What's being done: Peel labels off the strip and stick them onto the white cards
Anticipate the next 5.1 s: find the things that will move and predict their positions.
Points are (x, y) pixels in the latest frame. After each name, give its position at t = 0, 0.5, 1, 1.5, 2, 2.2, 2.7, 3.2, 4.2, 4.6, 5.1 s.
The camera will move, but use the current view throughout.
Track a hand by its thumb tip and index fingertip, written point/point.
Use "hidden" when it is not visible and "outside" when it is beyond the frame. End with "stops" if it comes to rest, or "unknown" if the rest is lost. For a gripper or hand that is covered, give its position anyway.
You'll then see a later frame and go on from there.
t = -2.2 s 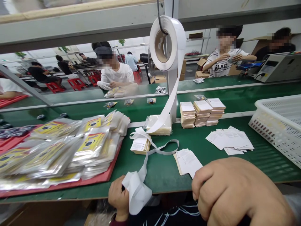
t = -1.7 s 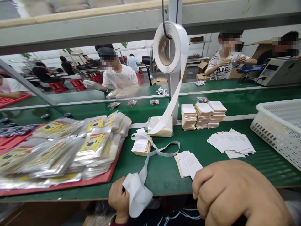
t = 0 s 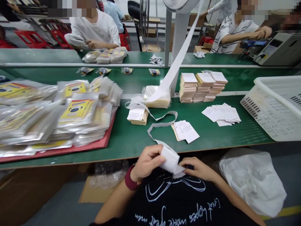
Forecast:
white label strip: (169, 158) (170, 147) (154, 150) (158, 155) (188, 148) (187, 147) (182, 152) (177, 144) (158, 139) stops
small white label: hidden hidden hidden hidden hidden hidden (217, 132) (201, 116) (186, 133) stops
left hand: (166, 156)/(167, 160) (166, 136)/(166, 138) (149, 150)/(150, 153) (153, 153)/(152, 151) (191, 147)/(190, 144) (189, 145)/(186, 149) (177, 145)/(176, 149) (173, 132)/(174, 136) (177, 146)/(179, 148) stops
right hand: (182, 170)/(177, 168) (178, 160)/(170, 156) (182, 149)/(181, 144) (185, 167)/(182, 159) (192, 145)/(191, 142) (192, 145)/(192, 141) (213, 136)/(217, 131) (192, 139)/(202, 122) (190, 130)/(188, 132) (189, 130)/(188, 133) (190, 128)/(193, 128)

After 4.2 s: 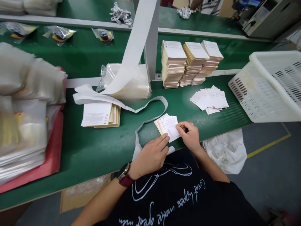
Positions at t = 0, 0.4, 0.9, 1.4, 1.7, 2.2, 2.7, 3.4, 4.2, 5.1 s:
white label strip: (138, 146) (138, 146) (138, 147) (137, 149) (169, 151) (171, 153) (138, 151) (138, 150) (169, 150) (167, 154)
white printed card: (173, 129) (173, 129) (173, 129) (175, 126) (193, 128) (193, 127) (193, 127) (193, 127) hidden hidden
white printed card: hidden hidden hidden hidden (171, 126) (171, 126) (171, 126) (171, 126) (191, 128) (192, 133)
left hand: (164, 150)/(167, 151) (164, 150)/(167, 151) (164, 150)/(168, 150) (165, 150)/(167, 149) (164, 149)/(168, 149) (166, 150)/(172, 148) (168, 151)/(172, 149) (168, 152)/(171, 150) (161, 146)/(164, 148) (162, 151)/(165, 150)
right hand: (178, 127)/(176, 130) (177, 127)/(176, 131) (177, 124)/(181, 123) (181, 125)/(182, 118) (188, 133)/(190, 124) (178, 150)/(177, 152) (179, 127)/(178, 129) (175, 125)/(177, 120) (185, 136)/(186, 127) (179, 150)/(177, 151)

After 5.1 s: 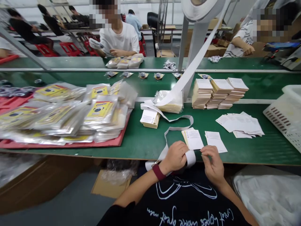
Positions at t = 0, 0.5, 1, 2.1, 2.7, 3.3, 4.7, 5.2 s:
white label strip: (190, 158) (191, 159) (166, 150) (166, 148) (193, 154) (191, 152) (154, 142) (167, 139)
small white label: hidden (194, 155) (197, 141) hidden hidden hidden hidden hidden
white printed card: (194, 139) (194, 139) (194, 139) (195, 137) (218, 138) (217, 141) stops
left hand: (185, 153)/(188, 155) (187, 156)/(188, 157) (187, 155)/(191, 155) (188, 155)/(192, 155) (188, 152)/(189, 154) (186, 146)/(187, 151) (153, 135)/(151, 141) (165, 136)/(167, 141)
right hand: (202, 155)/(199, 154) (197, 157)/(194, 157) (202, 136)/(200, 137) (198, 136)/(201, 138) (221, 137)/(221, 137) (198, 151)/(196, 150) (216, 174)/(214, 166) (194, 153)/(173, 146)

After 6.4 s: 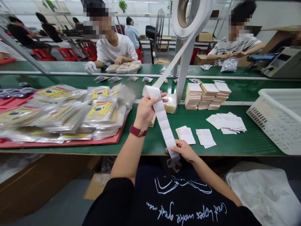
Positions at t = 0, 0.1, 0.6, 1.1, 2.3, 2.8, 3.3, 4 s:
white label strip: (163, 121) (162, 119) (177, 144) (177, 148) (180, 133) stops
small white label: hidden hidden hidden (179, 147) (191, 137) (188, 136) stops
left hand: (160, 97)/(160, 93) (165, 110)/(168, 107) (175, 150)/(173, 139) (177, 149)/(178, 150) (180, 148)/(182, 150) (180, 149)/(183, 150) (180, 149)/(182, 150) (178, 150)/(187, 141)
right hand: (169, 148)/(167, 145) (174, 148)/(170, 138) (181, 148)/(178, 144) (180, 149)/(179, 146) (194, 134)/(195, 136) (190, 134)/(191, 136) (191, 135)/(191, 137) (190, 132)/(195, 130)

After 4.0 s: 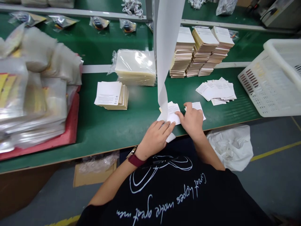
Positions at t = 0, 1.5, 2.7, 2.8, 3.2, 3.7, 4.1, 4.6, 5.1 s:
white label strip: (163, 116) (162, 114) (168, 134) (170, 134) (172, 133) (170, 131) (170, 131) (170, 132) (175, 130)
white printed card: (174, 114) (180, 111) (198, 111) stops
small white label: hidden hidden hidden (171, 134) (197, 118) (179, 116) stops
left hand: (164, 135)/(174, 125) (163, 135)/(175, 125) (160, 131)/(168, 123) (163, 136)/(173, 133) (166, 137)/(168, 140) (165, 137)/(166, 138) (165, 137)/(165, 138) (166, 136)/(166, 137) (169, 138)/(173, 135)
right hand: (177, 111)/(182, 108) (184, 110)/(183, 100) (176, 135)/(172, 134) (176, 136)/(172, 136) (205, 117)/(204, 117) (184, 113)/(183, 113) (183, 113)/(182, 114) (182, 113)/(181, 114) (180, 113)/(179, 113)

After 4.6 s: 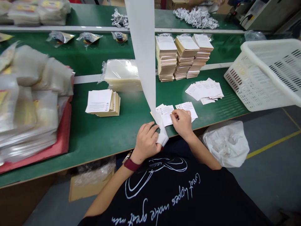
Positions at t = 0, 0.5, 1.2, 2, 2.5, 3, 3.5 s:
white label strip: (162, 133) (167, 132) (162, 133) (155, 137) (165, 140) (157, 137) (137, 124)
white printed card: (167, 116) (167, 116) (181, 109) (189, 111) stops
small white label: hidden hidden hidden (158, 137) (181, 121) (175, 111) (167, 117)
left hand: (158, 138)/(158, 139) (162, 139)/(165, 137) (157, 137)/(159, 138) (151, 136)/(154, 129) (156, 139)/(159, 142) (151, 145)/(150, 152) (156, 135)/(162, 127)
right hand: (173, 114)/(172, 115) (171, 115)/(170, 115) (187, 108)/(188, 99) (162, 139)/(159, 134) (188, 119)/(186, 120) (179, 107)/(179, 107) (169, 113)/(169, 113)

